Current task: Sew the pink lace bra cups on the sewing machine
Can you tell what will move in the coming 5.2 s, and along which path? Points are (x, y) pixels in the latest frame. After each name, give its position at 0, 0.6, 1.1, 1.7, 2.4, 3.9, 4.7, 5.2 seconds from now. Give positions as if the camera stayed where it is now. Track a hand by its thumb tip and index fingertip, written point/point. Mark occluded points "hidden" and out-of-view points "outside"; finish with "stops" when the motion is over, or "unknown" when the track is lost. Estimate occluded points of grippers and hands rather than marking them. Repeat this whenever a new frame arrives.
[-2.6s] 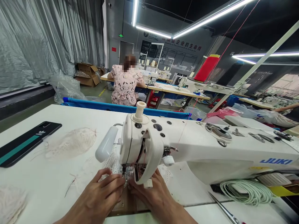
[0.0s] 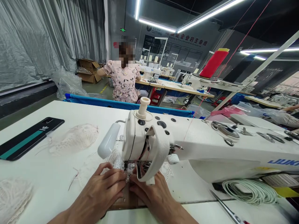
pale pink lace bra cup: (160, 175) (161, 175) (163, 174) (166, 174) (182, 183) (161, 180) stops
pale pink lace bra cup: (97, 167) (97, 166) (97, 165) (99, 161) hidden hidden hidden hidden
left hand: (125, 186)/(131, 184) (123, 185)/(129, 186) (124, 186)/(127, 185) (122, 177)/(127, 178) (107, 197)/(125, 186) (119, 188)/(122, 187) (119, 192)/(125, 191) (117, 188)/(124, 189)
right hand: (132, 183)/(130, 179) (134, 183)/(132, 179) (131, 189)/(127, 180) (130, 183)/(129, 175) (136, 208)/(140, 186) (141, 172)/(130, 172) (128, 201)/(129, 204) (129, 204)/(129, 208)

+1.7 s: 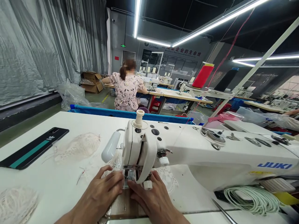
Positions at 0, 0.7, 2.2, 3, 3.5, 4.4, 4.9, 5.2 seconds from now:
pale pink lace bra cup: (164, 181) (180, 189) (160, 188) (160, 187) (158, 186) (160, 186) (162, 181) (162, 181)
left hand: (122, 185)/(127, 185) (108, 205)/(125, 193) (119, 196)/(123, 196) (120, 200)/(126, 199) (118, 196)/(125, 198) (120, 205)/(128, 197) (124, 194)/(130, 182) (121, 192)/(129, 182)
right hand: (130, 190)/(129, 182) (136, 215)/(140, 193) (141, 180)/(130, 180) (129, 208)/(129, 213) (129, 211)/(130, 217) (122, 220)/(127, 217) (122, 218)/(127, 184) outside/(127, 190)

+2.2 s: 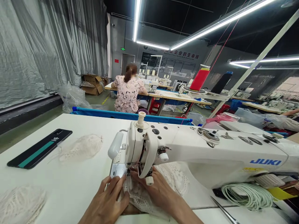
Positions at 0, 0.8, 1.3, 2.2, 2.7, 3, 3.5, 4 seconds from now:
pale pink lace bra cup: (161, 185) (161, 184) (159, 183) (160, 183) (162, 178) stops
left hand: (122, 193)/(125, 193) (123, 197)/(128, 197) (121, 193)/(128, 195) (123, 200)/(131, 194) (127, 191)/(133, 180) (124, 189)/(132, 180) (122, 191)/(130, 180) (112, 185)/(127, 177)
right hand: (143, 178)/(132, 178) (132, 203)/(132, 208) (132, 206)/(133, 212) (126, 214)/(130, 212) (126, 212)/(130, 182) outside/(130, 187) (127, 219)/(131, 188) (132, 190)/(133, 181)

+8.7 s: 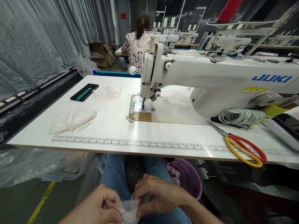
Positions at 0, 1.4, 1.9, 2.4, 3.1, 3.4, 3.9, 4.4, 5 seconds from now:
pale pink lace bra cup: (127, 212) (122, 206) (116, 196) (119, 204) (116, 215) (119, 217) (121, 216) (122, 211) (123, 208)
right hand: (132, 222)/(138, 213) (147, 214)/(141, 205) (135, 194)/(129, 184) (136, 200)/(131, 195) (123, 220)/(127, 216) (128, 221)/(129, 217) outside/(130, 215) (124, 216)/(131, 213) (126, 216)/(133, 212)

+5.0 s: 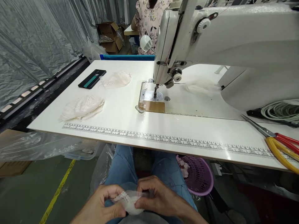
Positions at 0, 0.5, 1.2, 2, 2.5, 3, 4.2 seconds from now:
pale pink lace bra cup: (130, 202) (132, 204) (131, 204) (123, 177) (126, 194) (126, 197) (126, 209)
left hand: (131, 209)/(127, 207) (131, 201)/(127, 214) (131, 199)/(131, 210) unknown
right hand: (133, 212)/(140, 206) (135, 219)/(140, 208) (132, 208)/(138, 205) (130, 183)/(128, 184) (132, 190)/(133, 192) (137, 190)/(138, 190) (137, 205)/(139, 198)

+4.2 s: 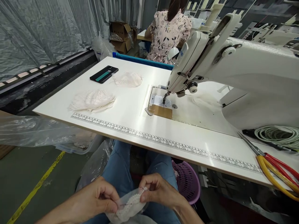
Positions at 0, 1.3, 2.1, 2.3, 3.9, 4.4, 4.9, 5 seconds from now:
pale pink lace bra cup: (128, 206) (130, 201) (133, 203) (134, 203) (138, 210) (146, 205) (155, 201) (156, 200)
red and yellow handled scissors: (270, 165) (270, 165) (270, 165) (270, 165) (270, 165) (270, 165) (282, 169) (271, 164)
left hand: (120, 208)/(122, 212) (121, 210)/(122, 210) (127, 212)/(125, 208) (130, 205)/(128, 207) (142, 210)/(132, 210) unknown
right hand: (140, 203)/(139, 197) (141, 194)/(141, 191) (133, 210)/(133, 202) (134, 210)/(134, 202) (138, 214)/(138, 205) (155, 205)/(155, 206) (275, 165)/(273, 166) (267, 166)/(266, 164)

